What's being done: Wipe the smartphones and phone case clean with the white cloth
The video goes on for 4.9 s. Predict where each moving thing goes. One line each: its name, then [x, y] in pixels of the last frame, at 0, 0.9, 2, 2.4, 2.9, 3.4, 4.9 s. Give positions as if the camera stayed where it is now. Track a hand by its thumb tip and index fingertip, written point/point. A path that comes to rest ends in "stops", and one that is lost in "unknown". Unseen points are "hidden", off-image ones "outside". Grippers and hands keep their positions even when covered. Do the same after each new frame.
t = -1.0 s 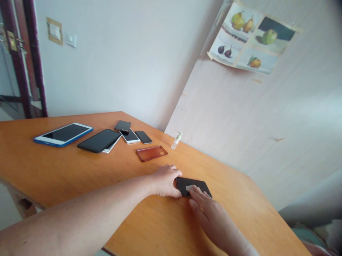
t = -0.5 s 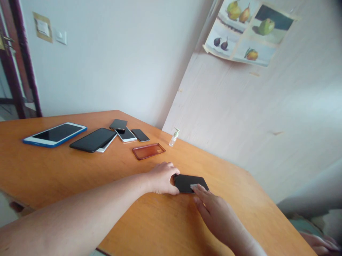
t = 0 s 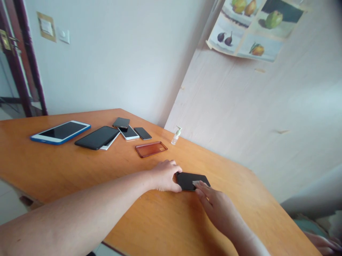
small white cloth: [196, 183] hidden [184, 172] [180, 174] [186, 176] [187, 179] [203, 182]
left hand: [181, 192]/[182, 175] [178, 188]/[182, 164] [180, 188]/[182, 165] [178, 186]/[182, 168] [179, 186]/[182, 169] [181, 186]/[183, 174] [181, 187]/[184, 174]
right hand: [199, 191]/[195, 185] [182, 180]/[177, 175] [187, 179]/[182, 173] [182, 184]/[176, 175] [186, 186]/[182, 179] [186, 191]/[184, 186] [204, 191]/[199, 189]

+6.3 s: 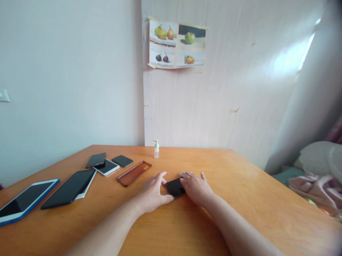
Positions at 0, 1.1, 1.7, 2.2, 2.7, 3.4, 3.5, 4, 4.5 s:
small white cloth: [182, 175] [182, 175] [190, 174] [186, 179] [184, 184] [196, 179] stops
left hand: [171, 198]/[166, 174] [170, 198]/[165, 171] [171, 198]/[166, 173] [172, 198]/[167, 175] [172, 199]/[170, 180] [172, 199]/[171, 181] [172, 198]/[171, 181] [172, 197]/[170, 181] [172, 196]/[167, 186]
right hand: [183, 179]/[180, 176] [181, 179]/[179, 177] [187, 180]/[185, 178] [185, 187]/[181, 188] [187, 190]/[184, 191] [199, 180]/[197, 184] [199, 180]/[197, 184] [198, 176]/[199, 178] [196, 177]/[198, 183]

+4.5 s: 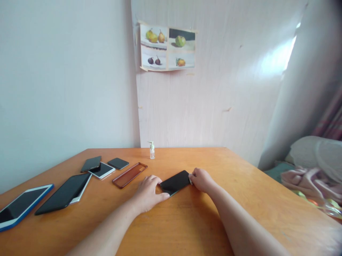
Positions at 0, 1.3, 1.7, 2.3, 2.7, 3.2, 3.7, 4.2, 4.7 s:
black smartphone: [175, 183] [185, 174] [179, 180] [179, 181] [187, 173] [175, 182] [179, 179] [179, 180] [174, 183]
small white cloth: [190, 178] [165, 179] [193, 168] [191, 170] [167, 181] [177, 175] [189, 168] [189, 168] [173, 176]
left hand: [167, 195]/[163, 186] [166, 188]/[167, 191] [167, 188]/[165, 192] [167, 190]/[166, 193] stops
right hand: [191, 176]/[193, 182] [168, 178]/[167, 183] [193, 163]/[193, 171] [192, 164]/[193, 171] [170, 178]/[170, 184] [178, 172]/[178, 179] [190, 164]/[189, 171] [189, 164]/[189, 171] [174, 174]/[174, 180]

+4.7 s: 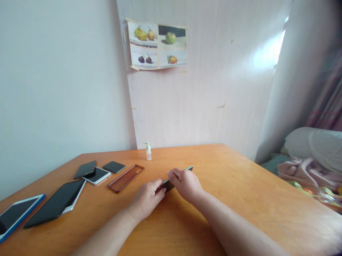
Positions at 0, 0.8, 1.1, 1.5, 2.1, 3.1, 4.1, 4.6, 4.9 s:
black smartphone: [171, 183] [177, 180] [171, 184] [177, 179] [172, 178] [173, 179] [174, 179] [170, 181] [174, 179]
small white cloth: [170, 176] [189, 167] [171, 176] [189, 164] [187, 174] [189, 177] [184, 163] [171, 171] [187, 165]
right hand: [171, 174]/[171, 181] [189, 163]/[189, 172] [172, 175]/[172, 182] [189, 161]/[190, 171] [189, 173]/[188, 177] [191, 175]/[190, 179] [185, 164]/[182, 166] [172, 173]/[170, 177] [188, 164]/[186, 168]

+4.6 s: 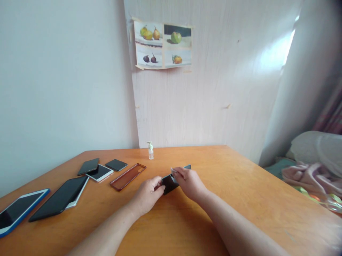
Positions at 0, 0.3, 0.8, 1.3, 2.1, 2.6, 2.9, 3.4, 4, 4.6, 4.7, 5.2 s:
black smartphone: [172, 181] [175, 180] [172, 180] [171, 180] [172, 186] [172, 185] [172, 188] [172, 189] [173, 189] [172, 190] [177, 184] [175, 187]
small white cloth: [173, 171] [189, 166] [185, 171] [183, 173] [183, 180] hidden hidden hidden hidden hidden hidden hidden
left hand: [165, 187]/[165, 190] [164, 187]/[164, 189] [163, 185]/[165, 176] [169, 193]/[164, 181] [169, 204]/[162, 192] [169, 202]/[162, 186] [169, 202]/[163, 183] [172, 204]/[164, 182] [173, 205]/[164, 180] [173, 205]/[165, 180] [171, 202]/[165, 180] [171, 204]/[165, 183]
right hand: [174, 173]/[171, 177] [190, 165]/[188, 169] [186, 170]/[185, 176] [185, 173]/[182, 177] [185, 176]/[184, 177] [170, 190]/[167, 189] [178, 183]/[177, 178] [178, 180]/[178, 176] [183, 182]/[180, 179] [181, 187]/[179, 182] [168, 198]/[165, 189] [172, 195]/[170, 189]

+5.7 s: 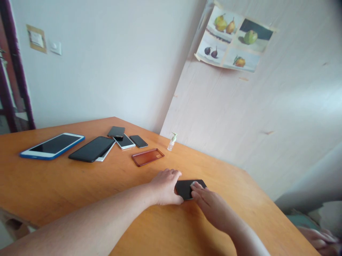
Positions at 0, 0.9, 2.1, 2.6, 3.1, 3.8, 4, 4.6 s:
small white cloth: hidden [207, 190] [197, 185] [197, 183] [199, 182] [203, 185] [205, 185] [210, 181]
left hand: [181, 201]/[181, 179] [181, 201]/[181, 179] [181, 201]/[181, 179] [181, 201]/[181, 179] [181, 201]/[182, 178] [179, 198]/[181, 183] [178, 196]/[182, 182] [183, 189]/[182, 187]
right hand: [194, 194]/[189, 188] [206, 193]/[202, 197] [196, 188]/[192, 194] [197, 184]/[193, 189] [197, 184]/[193, 183] [206, 186]/[201, 190] [209, 192]/[204, 195] [212, 183]/[207, 183]

